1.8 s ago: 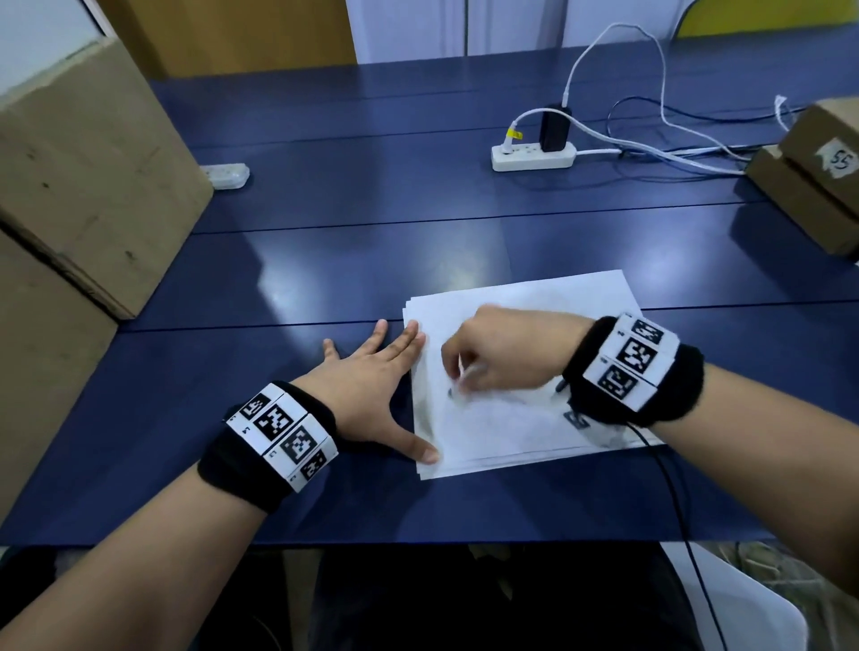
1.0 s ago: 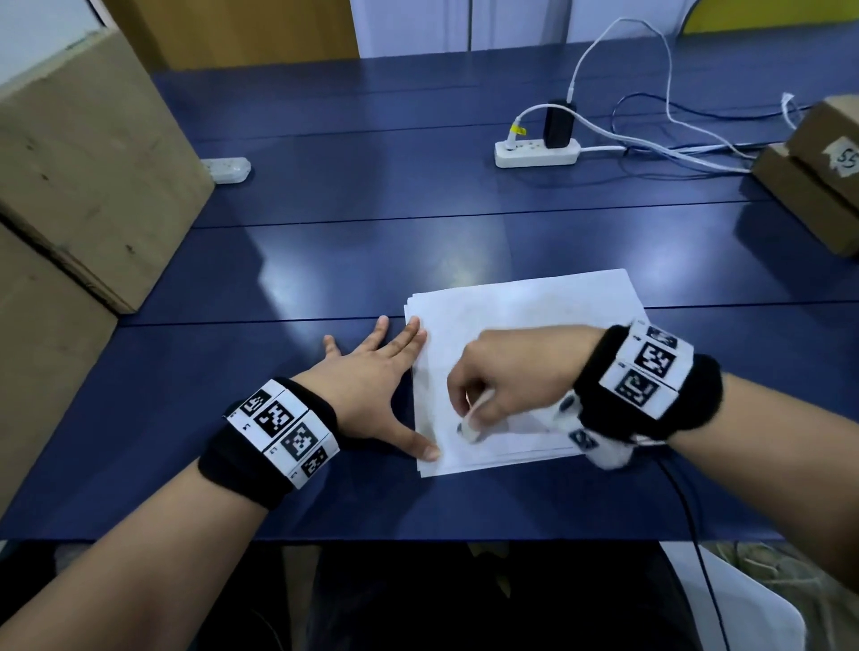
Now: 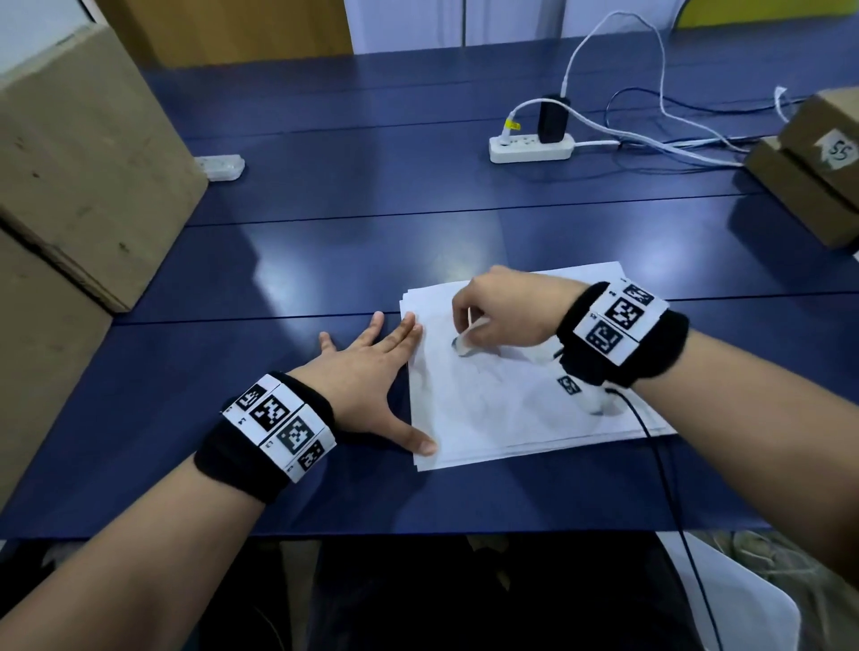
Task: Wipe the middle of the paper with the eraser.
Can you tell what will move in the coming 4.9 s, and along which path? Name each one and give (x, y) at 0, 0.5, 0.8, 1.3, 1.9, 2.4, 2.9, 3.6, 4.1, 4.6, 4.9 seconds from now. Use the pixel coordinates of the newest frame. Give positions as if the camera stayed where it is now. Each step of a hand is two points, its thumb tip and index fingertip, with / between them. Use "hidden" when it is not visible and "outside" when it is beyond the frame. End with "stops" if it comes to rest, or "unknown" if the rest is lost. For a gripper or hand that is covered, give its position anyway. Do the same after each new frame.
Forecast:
small white eraser: (467, 340) (475, 378) (470, 332) (476, 387) (471, 362) (470, 331) (485, 380) (481, 355) (490, 413) (479, 347) (487, 389)
left hand: (433, 455)/(418, 327) (433, 455)/(418, 327) (433, 454)/(420, 327) (430, 457)/(432, 330) (431, 458)/(436, 323) (450, 425)/(434, 329) stops
right hand: (454, 350)/(461, 338) (468, 393)/(470, 376) (458, 343)/(463, 331) (468, 397)/(469, 382) (464, 374)/(466, 358) (459, 341)/(465, 326) (478, 390)/(479, 374) (474, 368)/(474, 356) (488, 424)/(482, 411) (471, 358)/(473, 348) (479, 395)/(477, 383)

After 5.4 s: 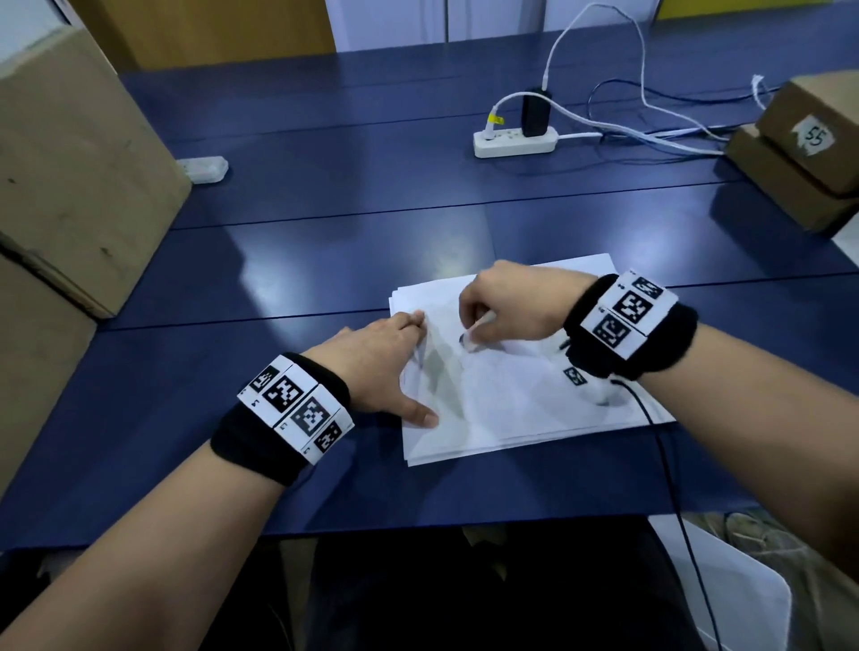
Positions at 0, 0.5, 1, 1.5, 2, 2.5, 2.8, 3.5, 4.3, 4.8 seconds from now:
small white eraser: (472, 336) (486, 396) (477, 372) (479, 339) (486, 405) (474, 350) (486, 397) (487, 406) (492, 400) (487, 342)
left hand: (436, 422)/(420, 320) (436, 422)/(423, 322) (436, 422)/(423, 324) (437, 423)/(421, 326) (434, 423)/(432, 320) (433, 423)/(434, 320) (433, 423)/(433, 319) (446, 417)/(446, 325) stops
right hand: (463, 344)/(469, 332) (480, 403)/(481, 389) (470, 383)/(470, 369) (472, 350)/(478, 339) (483, 413)/(480, 401) (465, 360)/(467, 349) (483, 409)/(475, 398) (488, 412)/(480, 404) (490, 408)/(484, 399) (481, 351)/(484, 341)

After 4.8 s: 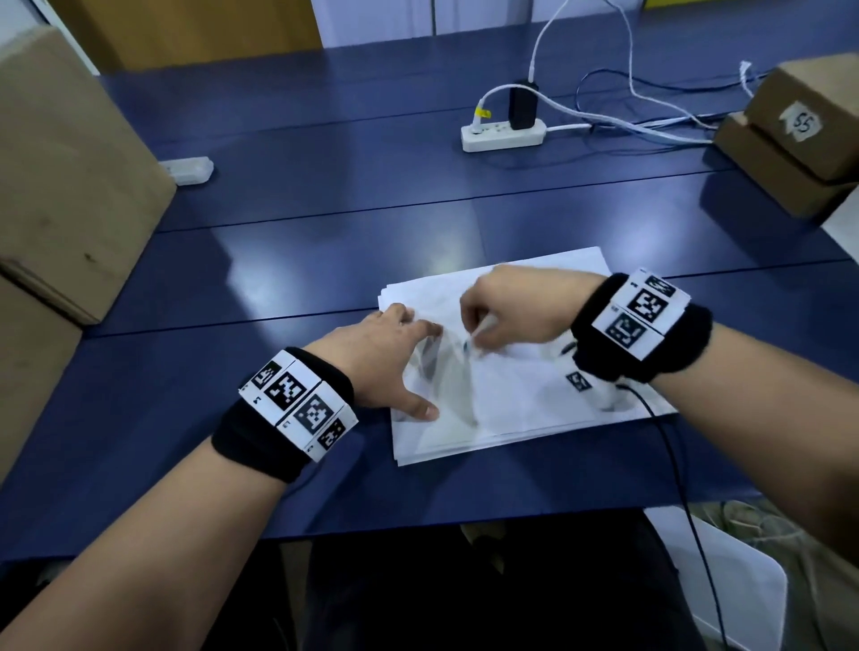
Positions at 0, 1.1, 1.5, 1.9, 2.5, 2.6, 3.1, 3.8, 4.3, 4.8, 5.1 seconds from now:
small white eraser: (476, 340) (486, 380) (489, 361) (490, 358) (496, 387) (496, 349) (499, 399) (490, 360) (473, 397) (487, 325) (494, 349)
right hand: (470, 348)/(473, 338) (480, 385)/(481, 374) (481, 371)/(484, 357) (482, 369)/(486, 359) (488, 395)/(488, 385) (489, 362)/(495, 351) (493, 400)/(492, 392) (485, 370)/(488, 361) (469, 410)/(461, 403) (478, 337)/(486, 327) (486, 363)/(493, 350)

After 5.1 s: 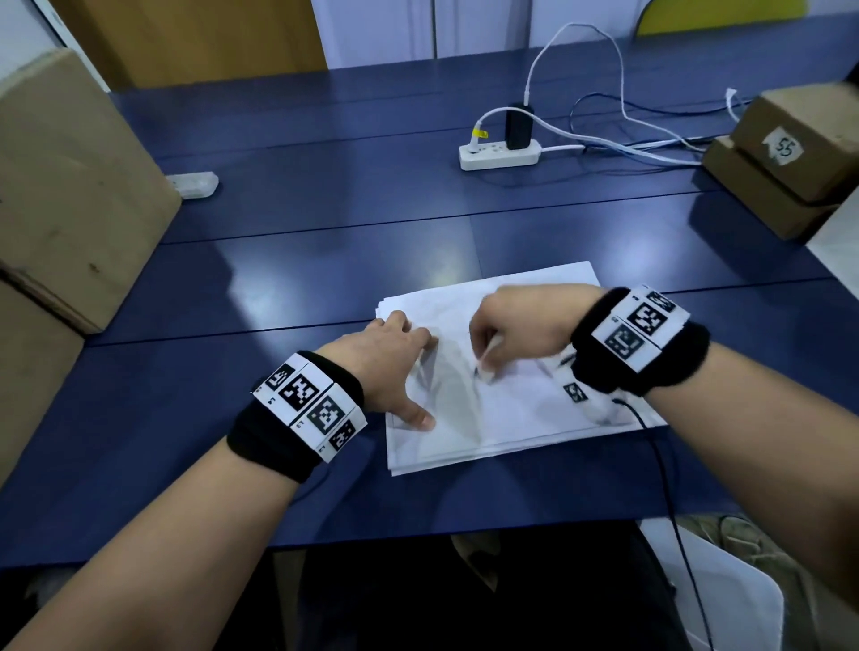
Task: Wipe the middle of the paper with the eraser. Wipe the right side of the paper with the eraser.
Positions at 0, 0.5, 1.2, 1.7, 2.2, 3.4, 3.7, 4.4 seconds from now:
small white eraser: (487, 361) (500, 338) (492, 406) (536, 291) (515, 318) (523, 331) (521, 325) (520, 320)
left hand: (432, 429)/(428, 344) (432, 427)/(430, 344) (434, 428)/(435, 341) (475, 368)/(460, 296) (499, 366)/(478, 323) (495, 376)/(482, 309) (493, 375)/(481, 313) (494, 378)/(481, 320)
right hand: (480, 375)/(487, 362) (499, 342)/(508, 336) (488, 409)/(487, 405) (520, 297)/(530, 290) (518, 320)/(513, 319) (524, 335)/(521, 330) (524, 325)/(521, 321) (518, 324)/(514, 320)

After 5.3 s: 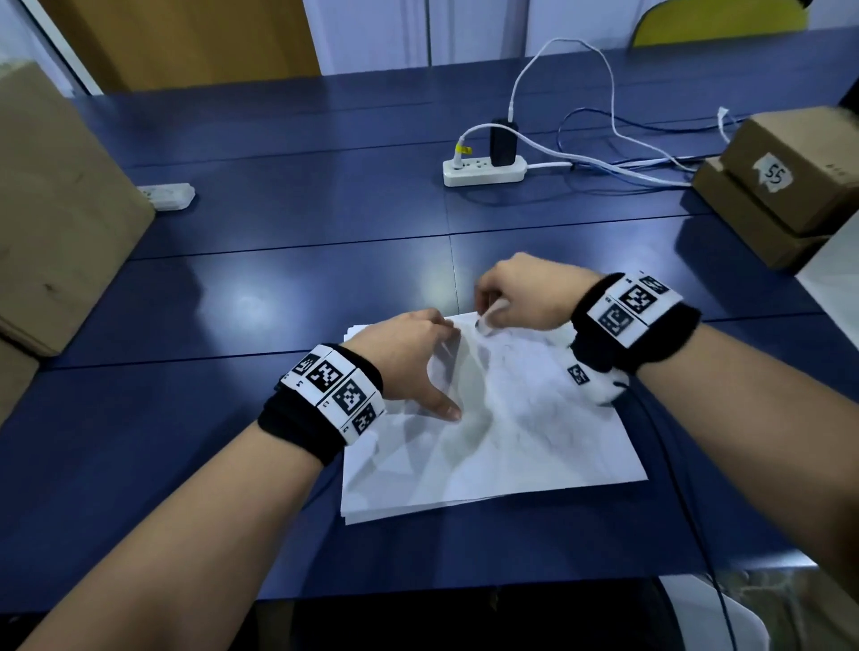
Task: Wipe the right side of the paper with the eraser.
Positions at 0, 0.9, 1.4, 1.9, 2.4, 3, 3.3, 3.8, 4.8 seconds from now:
small white eraser: (489, 319) (500, 351) (496, 352) (496, 312) (496, 360) (495, 311) (496, 308) (499, 335) (481, 316)
right hand: (485, 328)/(485, 322) (499, 360)/(495, 352) (494, 360)/(485, 352) (491, 319)/(486, 311) (494, 367)/(486, 361) (490, 320)/(487, 313) (491, 320)/(489, 313) (497, 345)/(491, 338) (476, 325)/(471, 321)

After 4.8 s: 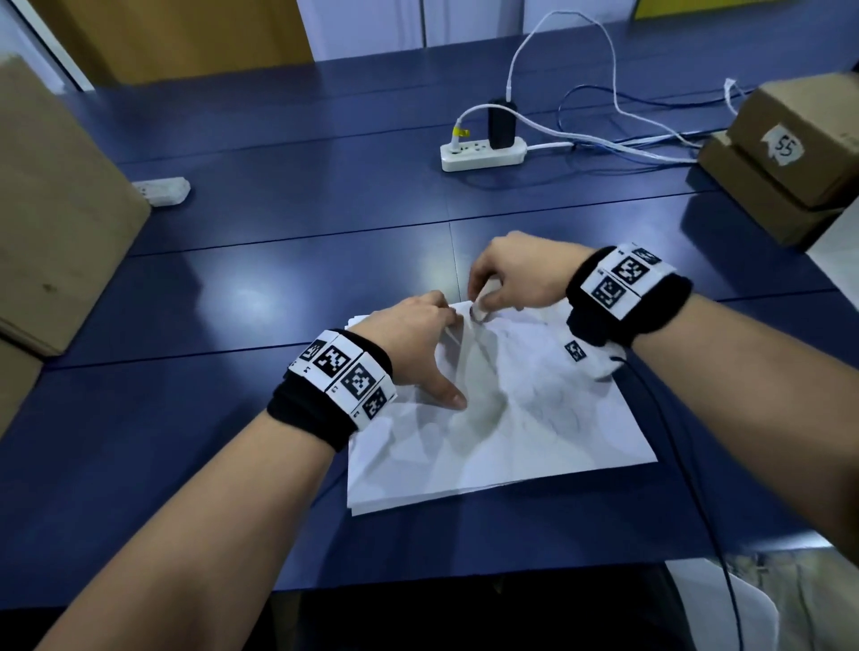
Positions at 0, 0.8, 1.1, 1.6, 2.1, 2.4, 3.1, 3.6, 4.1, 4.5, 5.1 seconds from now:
small white eraser: (483, 303) (511, 343) (514, 335) (503, 308) (509, 292) (509, 291) (508, 300) (519, 314) (517, 334) (510, 306) (523, 346)
left hand: (463, 404)/(456, 332) (463, 405)/(454, 330) (472, 402)/(468, 322) (487, 388)/(468, 329) (488, 388)/(468, 325) (487, 387)/(467, 322) (487, 387)/(468, 321) (485, 387)/(479, 315) (499, 377)/(483, 319) (498, 379)/(479, 322) (497, 377)/(478, 325)
right hand: (478, 313)/(473, 308) (510, 356)/(503, 353) (514, 343)/(507, 337) (504, 317)/(498, 312) (504, 301)/(501, 297) (503, 301)/(501, 297) (503, 312)/(501, 306) (514, 322)/(513, 318) (517, 342)/(510, 335) (507, 321)/(503, 314) (523, 353)/(514, 349)

